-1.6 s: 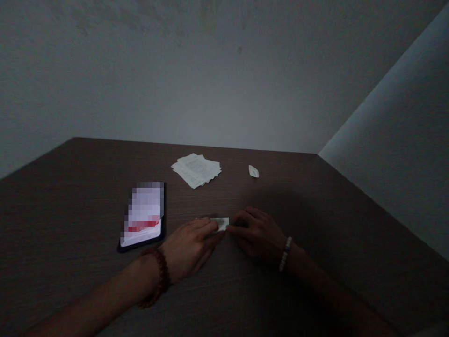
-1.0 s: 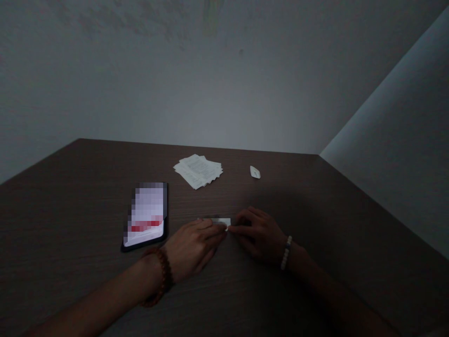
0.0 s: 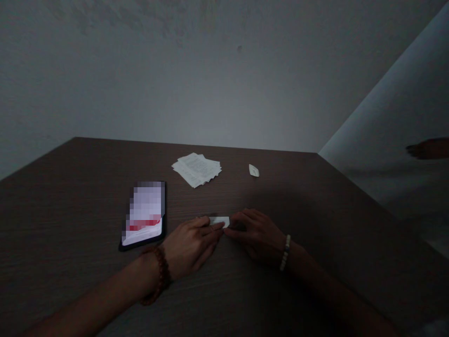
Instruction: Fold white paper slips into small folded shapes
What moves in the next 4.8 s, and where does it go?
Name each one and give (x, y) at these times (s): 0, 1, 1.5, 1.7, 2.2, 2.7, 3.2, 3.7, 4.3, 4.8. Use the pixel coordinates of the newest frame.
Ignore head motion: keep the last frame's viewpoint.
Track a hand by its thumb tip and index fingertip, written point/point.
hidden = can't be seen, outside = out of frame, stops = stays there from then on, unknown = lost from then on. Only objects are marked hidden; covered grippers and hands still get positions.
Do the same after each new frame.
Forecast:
small folded white paper slip: (220, 223) (221, 222) (221, 226) (220, 226) (219, 232) (219, 234) (219, 235) (220, 233) (218, 232) (219, 226)
left hand: (214, 243)/(228, 234) (211, 241)/(224, 237) (210, 231)/(218, 223) (210, 231)/(219, 222) (210, 228)/(214, 231) (210, 229)/(212, 234) (211, 237)/(214, 235) (213, 233)/(209, 237) (211, 232)/(212, 228) (207, 232)/(215, 233)
right hand: (238, 238)/(224, 233) (234, 225)/(229, 223) (232, 223)/(232, 225) (231, 224)/(230, 223) (226, 224)/(225, 224) (224, 226)/(220, 227) (226, 233)/(224, 233) (229, 230)/(233, 230) (228, 229)/(230, 227) (231, 226)/(226, 231)

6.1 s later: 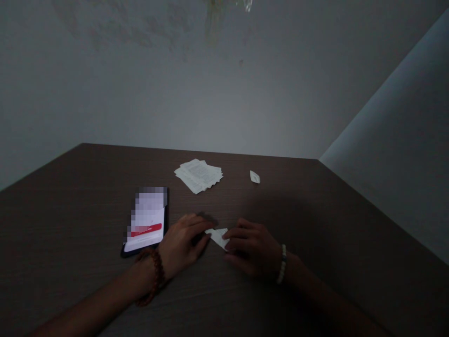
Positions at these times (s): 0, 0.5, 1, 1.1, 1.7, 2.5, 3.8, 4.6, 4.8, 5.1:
left hand: (208, 235)/(216, 229) (208, 237)/(217, 230) (210, 236)/(217, 233) (210, 235)/(217, 234) (207, 244)/(217, 239) (200, 248)/(210, 243) (202, 252)/(220, 237) (211, 247)/(217, 237) (217, 271)/(218, 244) (214, 257)/(218, 246)
right hand: (227, 256)/(229, 254) (225, 248)/(219, 241) (226, 247)/(217, 240) (226, 247)/(216, 239) (226, 247)/(219, 240) (227, 246)/(217, 240) (228, 246)/(219, 236) (229, 248)/(221, 242) (228, 248)/(221, 240) (230, 247)/(225, 242)

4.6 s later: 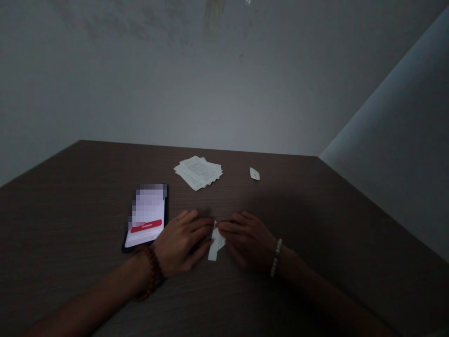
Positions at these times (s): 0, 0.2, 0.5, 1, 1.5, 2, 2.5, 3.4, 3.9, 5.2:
small folded white paper slip: (217, 241) (216, 240) (217, 239) (220, 234) (221, 233) (219, 233) (218, 232) (220, 228) stops
left hand: (210, 242)/(216, 233) (215, 265)/(217, 239) (213, 252)/(217, 242) (208, 239)/(214, 239) (208, 239)/(213, 240) (208, 236)/(211, 241) (207, 231)/(210, 236) (203, 237)/(213, 235) stops

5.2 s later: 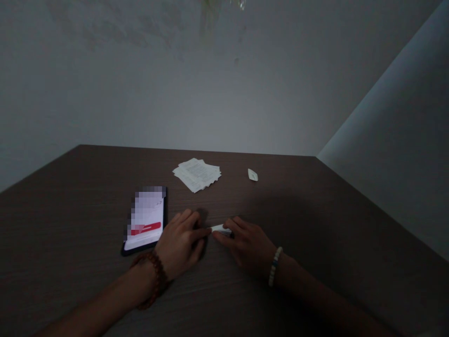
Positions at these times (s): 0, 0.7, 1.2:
left hand: (202, 236)/(213, 234) (210, 233)/(213, 233) (213, 231)/(214, 231)
right hand: (228, 245)/(214, 235) (236, 225)/(229, 218) (236, 229)/(234, 226)

